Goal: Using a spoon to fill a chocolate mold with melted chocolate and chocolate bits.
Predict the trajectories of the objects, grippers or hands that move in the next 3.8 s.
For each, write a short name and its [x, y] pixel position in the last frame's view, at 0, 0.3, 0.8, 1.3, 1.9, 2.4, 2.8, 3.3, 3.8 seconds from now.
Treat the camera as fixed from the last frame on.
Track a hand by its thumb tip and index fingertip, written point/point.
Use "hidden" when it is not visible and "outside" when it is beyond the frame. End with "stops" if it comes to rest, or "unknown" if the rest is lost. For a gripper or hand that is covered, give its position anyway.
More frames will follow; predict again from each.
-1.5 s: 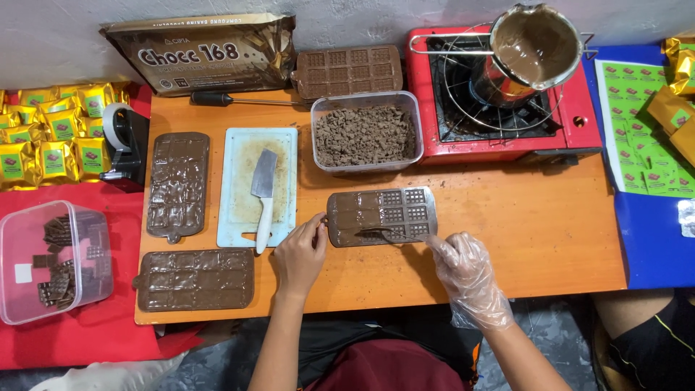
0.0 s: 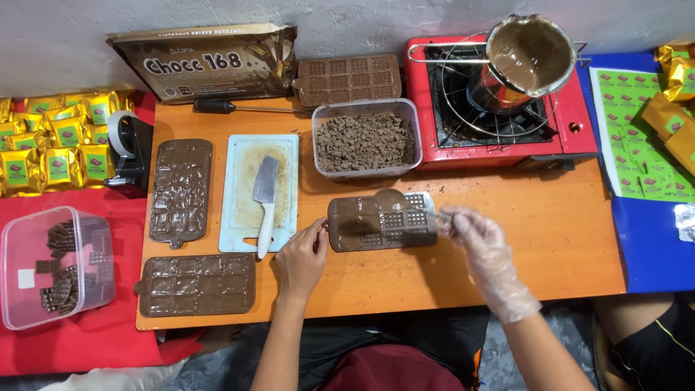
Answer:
chocolate-coated metal spoon: [415, 209] [418, 162] [371, 143] [359, 158] [356, 158] [381, 148] [386, 155] [377, 158] [385, 141]
right hand: [456, 217]/[443, 211] [472, 162]/[455, 158] [397, 142]/[384, 140] [383, 155]/[370, 155] [392, 142]/[372, 149] [411, 130]/[394, 139] [420, 128]/[399, 139] [412, 131]/[393, 140] [434, 124]/[412, 134]

